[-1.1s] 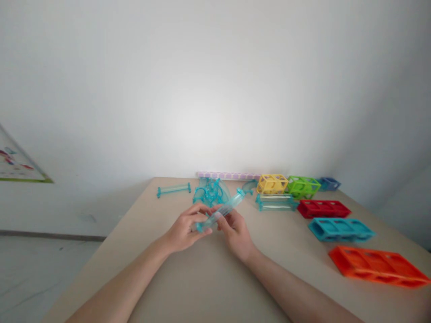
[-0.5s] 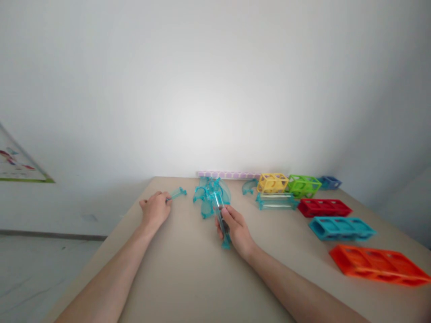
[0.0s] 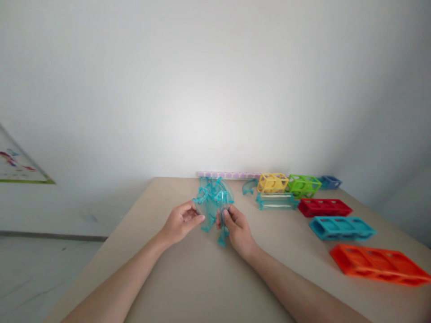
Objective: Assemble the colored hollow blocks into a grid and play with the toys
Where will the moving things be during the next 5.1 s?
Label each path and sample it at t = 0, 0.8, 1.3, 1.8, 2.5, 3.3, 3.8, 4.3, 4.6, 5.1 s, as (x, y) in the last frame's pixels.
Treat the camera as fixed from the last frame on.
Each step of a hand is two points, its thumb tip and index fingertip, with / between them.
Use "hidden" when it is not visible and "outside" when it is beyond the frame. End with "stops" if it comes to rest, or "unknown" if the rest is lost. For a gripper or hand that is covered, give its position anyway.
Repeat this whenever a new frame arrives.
straight clear teal track piece: (223, 218) (218, 229) (213, 228) (211, 227) (211, 225) (216, 217) (288, 215) (282, 215) (283, 216) (278, 213)
straight clear teal track piece: (205, 211) (205, 228) (205, 228) (203, 227) (200, 224) (209, 217) (287, 211) (282, 210) (282, 211) (277, 208)
left hand: (203, 217)/(201, 217) (207, 228)/(202, 230) (206, 226)/(206, 225) (208, 228)/(203, 232) (204, 227)/(206, 218) (204, 223)/(207, 210) (204, 219)/(207, 212) (205, 222)/(209, 218) (205, 222)/(208, 221) (206, 223)/(209, 223)
right hand: (223, 209)/(221, 220) (218, 215)/(214, 229) (213, 222)/(209, 227) (209, 229)/(210, 231) (207, 230)/(211, 218) (209, 224)/(213, 220) (280, 210)/(283, 215) (288, 229)/(288, 218) (275, 222)/(273, 211) (265, 215)/(270, 204)

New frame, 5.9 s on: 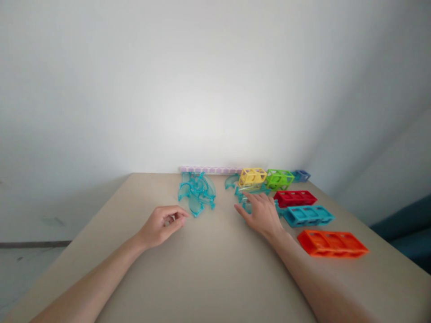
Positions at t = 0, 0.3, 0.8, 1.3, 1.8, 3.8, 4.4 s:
curved clear teal track piece: (231, 181) (231, 181) (231, 181) (231, 181) (232, 179) (197, 198) (185, 202)
curved clear teal track piece: hidden hidden hidden (195, 204) (182, 200) (174, 213) (171, 210)
left hand: (185, 219)/(188, 220) (185, 219)/(187, 221) (184, 219)/(187, 221) (182, 207)/(185, 207) (183, 210)/(182, 190) (175, 197)/(176, 198) (168, 192)/(175, 187)
right hand: (238, 204)/(244, 193) (245, 198)/(247, 199) (244, 199)/(247, 197) (215, 216)/(217, 196) (217, 188)/(221, 181) (197, 199)/(201, 207) (187, 213)/(197, 217)

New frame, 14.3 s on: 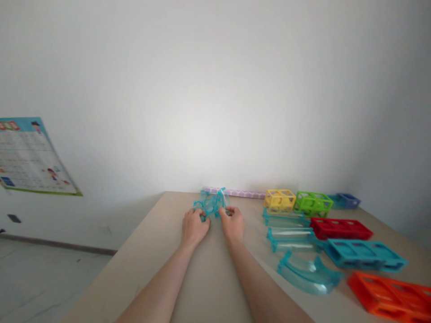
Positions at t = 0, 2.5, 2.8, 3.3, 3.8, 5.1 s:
wavy clear teal slide piece: (204, 207) hidden (216, 206) (236, 202) (233, 205) (204, 240)
wavy clear teal slide piece: hidden hidden (194, 202) (195, 203) (184, 201) (194, 241)
right hand: (223, 209)/(226, 209) (228, 214)/(226, 213) (222, 212)/(223, 208) (229, 208)/(224, 214) (226, 209)/(222, 218) (199, 236)/(201, 241)

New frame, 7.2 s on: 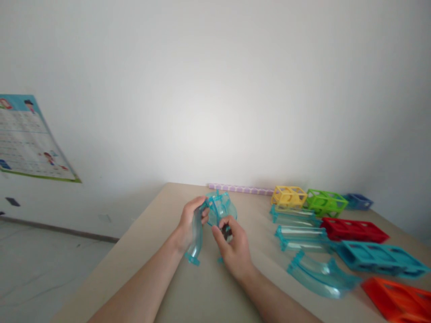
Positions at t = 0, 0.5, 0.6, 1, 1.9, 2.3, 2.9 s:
wavy clear teal slide piece: (221, 226) (201, 248) (201, 246) (203, 238) (210, 236) (212, 234) (215, 232)
wavy clear teal slide piece: (197, 233) (196, 234) (196, 234) (196, 235) (201, 233) (203, 234) (206, 231)
right hand: (215, 228)/(219, 230) (216, 247)/(198, 240) (215, 246)/(196, 243) (221, 233)/(208, 218) (210, 237)/(205, 217) unknown

